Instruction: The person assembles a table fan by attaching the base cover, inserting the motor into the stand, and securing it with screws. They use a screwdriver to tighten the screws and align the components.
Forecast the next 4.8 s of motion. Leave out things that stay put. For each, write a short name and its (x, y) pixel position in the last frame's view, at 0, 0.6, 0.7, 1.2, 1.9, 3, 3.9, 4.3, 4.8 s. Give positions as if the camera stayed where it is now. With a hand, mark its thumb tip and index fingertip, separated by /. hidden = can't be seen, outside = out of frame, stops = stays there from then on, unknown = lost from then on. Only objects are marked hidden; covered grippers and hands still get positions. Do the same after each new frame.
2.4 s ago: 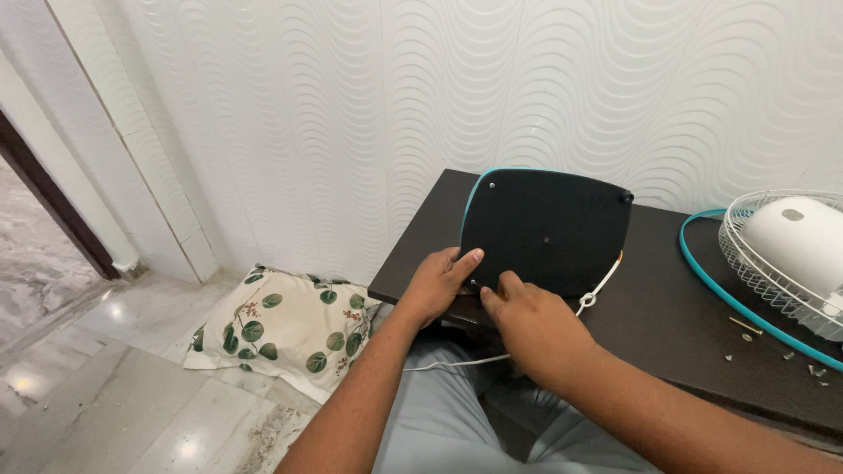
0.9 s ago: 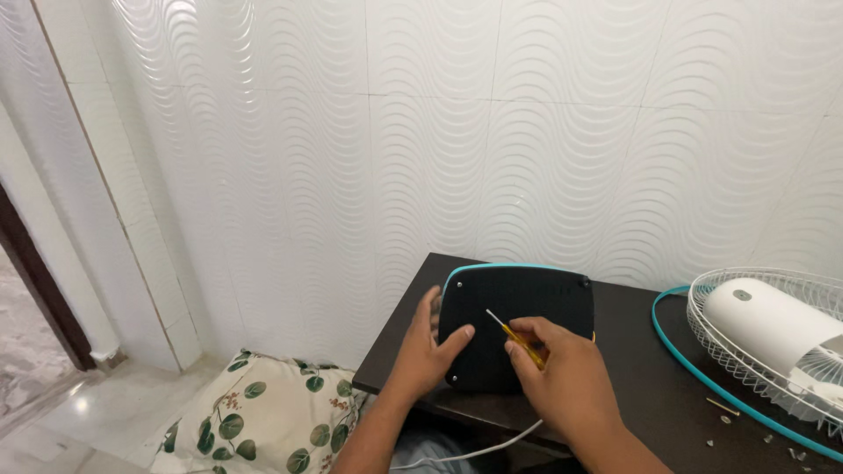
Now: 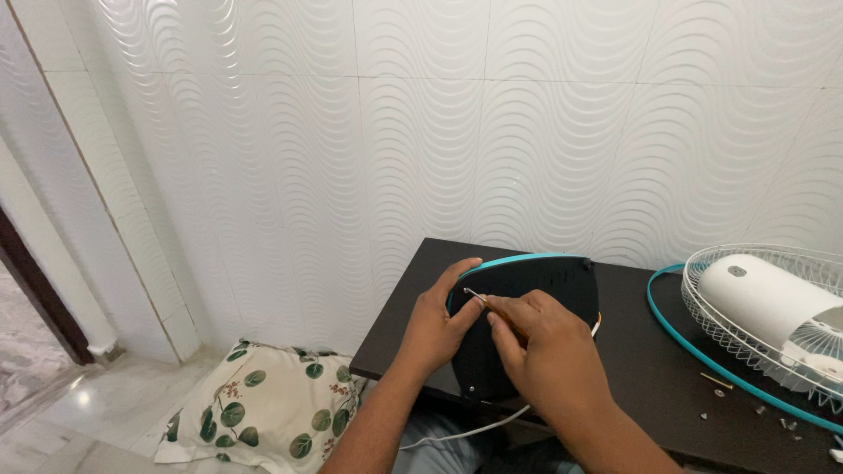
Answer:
turquoise fan stand with black base cover: (522, 320) (523, 323) (525, 324) (525, 327) (533, 334) (541, 337) (545, 342) stops
yellow screwdriver: (487, 302) (488, 305) (493, 304) (504, 300) (544, 309) (553, 309) (536, 313) (545, 320) (534, 313)
left hand: (483, 300)/(478, 262) (489, 302)/(484, 262) (492, 299)/(486, 258) (501, 303)/(493, 262) (516, 310)/(504, 267) (537, 314)/(512, 267) (534, 320)/(510, 276) (530, 322)/(509, 278) (540, 321)/(518, 275)
right hand: (493, 322)/(489, 298) (491, 318)/(495, 308) (504, 308)/(512, 317) (511, 305)/(529, 309) (544, 325)/(559, 310) (564, 314)/(572, 326) (601, 362)/(551, 315) (556, 320)/(551, 335) (593, 364)/(547, 308)

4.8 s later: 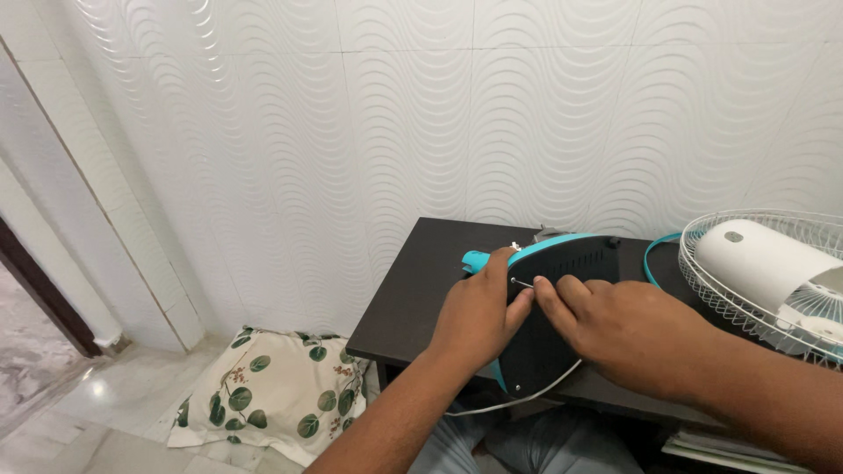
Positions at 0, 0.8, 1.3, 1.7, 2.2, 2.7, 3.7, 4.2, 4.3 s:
turquoise fan stand with black base cover: (543, 313) (548, 312) (494, 304) (445, 306) (428, 287) (402, 290) (394, 277) (378, 278) (378, 277)
yellow screwdriver: (529, 286) (540, 289) (638, 306) (639, 320) (644, 318) (646, 319) (669, 368) stops
gray fan motor with white bracket: hidden hidden (567, 246) (567, 246) (567, 246) (567, 246) (554, 254) (566, 270) (570, 277)
left hand: (533, 293)/(510, 248) (531, 289)/(514, 241) (447, 277)/(431, 265) (386, 258)/(384, 238) (398, 223)/(404, 196) (410, 247)/(450, 234) (383, 302)/(370, 210) (361, 278)/(337, 226) (364, 272)/(339, 224)
right hand: (588, 333)/(540, 279) (549, 277)/(545, 305) (621, 324)/(622, 298) (613, 338)/(617, 323) (616, 341)/(617, 330) (610, 338)/(615, 333) (573, 263)/(583, 265) (572, 291)/(592, 303) (572, 300)/(594, 316)

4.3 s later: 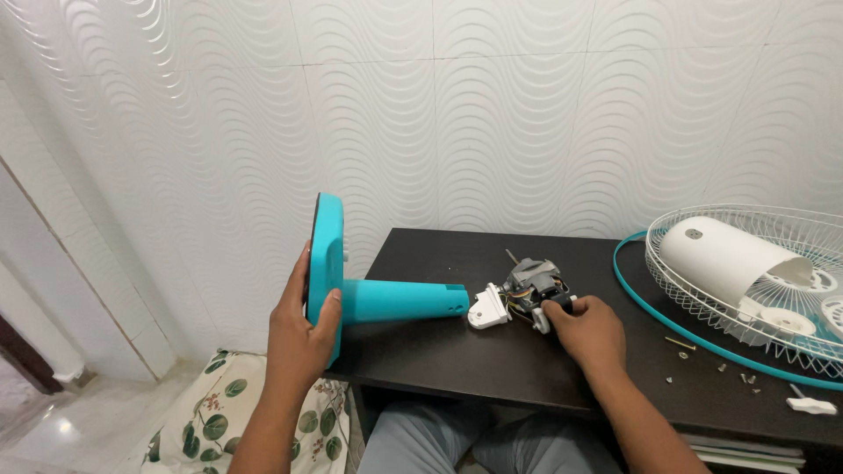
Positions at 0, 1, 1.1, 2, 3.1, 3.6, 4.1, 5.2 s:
turquoise fan stand with black base cover: (349, 295) (329, 312) (321, 316) (327, 308) (400, 323) (401, 323) (409, 319) (468, 328)
gray fan motor with white bracket: (535, 286) (535, 322) (534, 332) (683, 302) outside (789, 305) (749, 306) (499, 115)
left hand: (333, 291)/(306, 243) (287, 296)/(269, 277) (276, 302)/(261, 281) (251, 282)/(237, 268) (328, 289)/(322, 282) (334, 293)/(323, 284) (346, 294)/(336, 287) (412, 362)/(418, 396)
right hand: (546, 305)/(569, 319) (539, 325)/(539, 313) (544, 337)/(545, 314) (670, 327)/(684, 276) (738, 336)/outside (718, 333)/(818, 251) (685, 324)/(777, 257) (504, 144)/(506, 84)

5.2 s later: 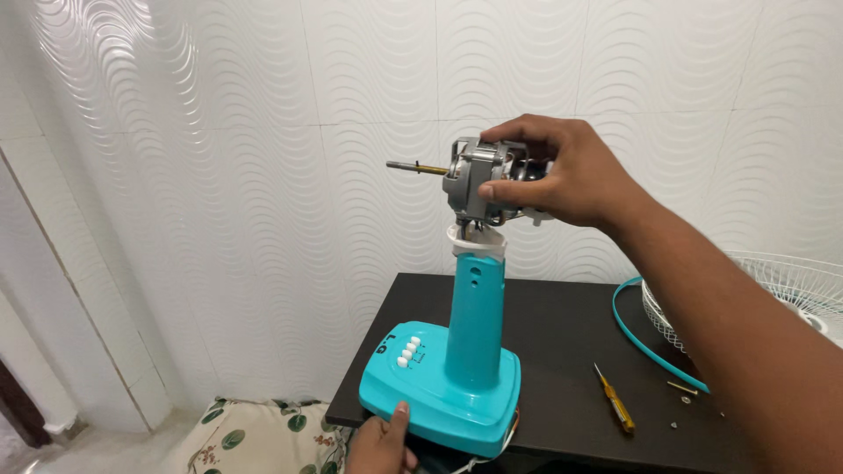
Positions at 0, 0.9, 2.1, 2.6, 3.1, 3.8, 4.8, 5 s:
turquoise fan stand with black base cover: (461, 369) (465, 372) (466, 379) (466, 380) (466, 379) (466, 380) (471, 381) (484, 382)
gray fan motor with white bracket: (482, 179) (459, 184) (463, 184) stops
left hand: (405, 403)/(411, 438) (481, 241)/(488, 246) (489, 234)/(489, 236) (490, 239)/(489, 232) (490, 234)/(490, 233) (485, 227)/(487, 229) (487, 236)/(489, 229) (489, 236)/(490, 230)
right hand: (489, 200)/(491, 149) (469, 203)/(496, 121) (445, 346)/(483, 310) (443, 348)/(483, 307) (446, 349)/(483, 310) (446, 349)/(483, 309) (449, 352)/(508, 293) (537, 357)/(568, 335)

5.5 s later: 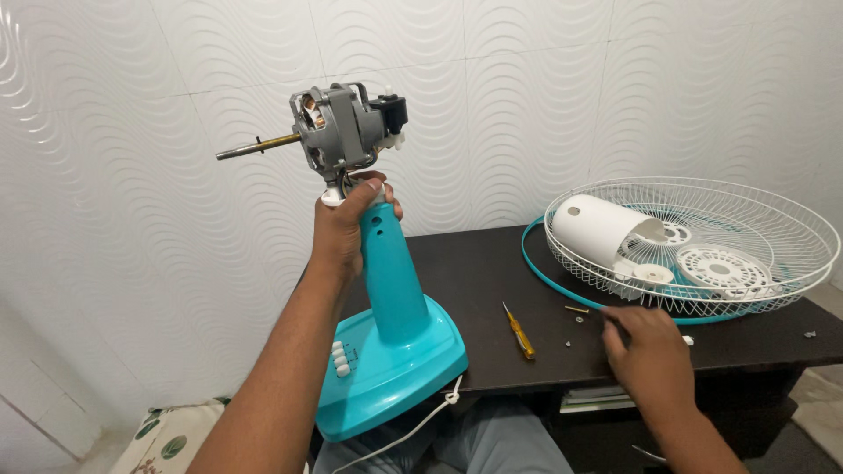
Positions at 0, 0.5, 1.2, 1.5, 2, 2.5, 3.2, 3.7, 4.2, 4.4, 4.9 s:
turquoise fan stand with black base cover: (398, 332) (394, 336) (391, 339) (391, 341) (390, 341) (389, 341) (394, 344) (398, 322) (395, 318) (393, 315) (385, 313)
gray fan motor with white bracket: (339, 129) (339, 131) (337, 133) (339, 135) (338, 134) (338, 133) (359, 125) (359, 122) (327, 143) (326, 141) (336, 127)
long brass bolt: (577, 309) (522, 292) (420, 260) (374, 236) hidden hidden hidden hidden hidden hidden hidden
left hand: (377, 185)/(380, 178) (377, 184)/(381, 181) (372, 189)/(381, 185) (372, 192)/(380, 186) (373, 190)/(380, 184) (371, 192)/(379, 182) (376, 170)/(348, 183) (373, 166)/(366, 173) (367, 162)/(365, 188) (370, 161)/(365, 190) (370, 158)/(357, 177)
right hand: (605, 330)/(604, 313) (588, 311)/(575, 310) (439, 274)/(434, 262) (389, 244)/(387, 237) (376, 232)/(390, 214) (378, 225)/(374, 216) (383, 256)/(393, 218) (386, 334)/(406, 294) (373, 334)/(417, 295) (374, 333)/(418, 293) (369, 323)/(416, 286)

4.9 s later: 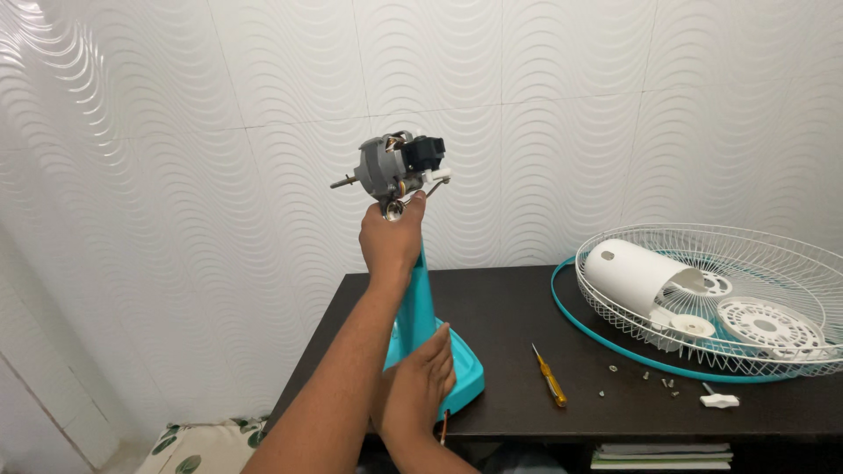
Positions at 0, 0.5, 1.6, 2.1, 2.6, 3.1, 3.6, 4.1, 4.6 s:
gray fan motor with white bracket: (393, 166) (411, 165) stops
small metal nut: (613, 367) (613, 367) hidden (528, 318) (414, 244) stops
left hand: (422, 195)/(406, 211) (418, 205)/(425, 204) stops
right hand: (405, 351)/(453, 319) (383, 382)/(420, 328) (617, 366)/(619, 362) (532, 326)/(533, 314) (425, 249)/(422, 242) stops

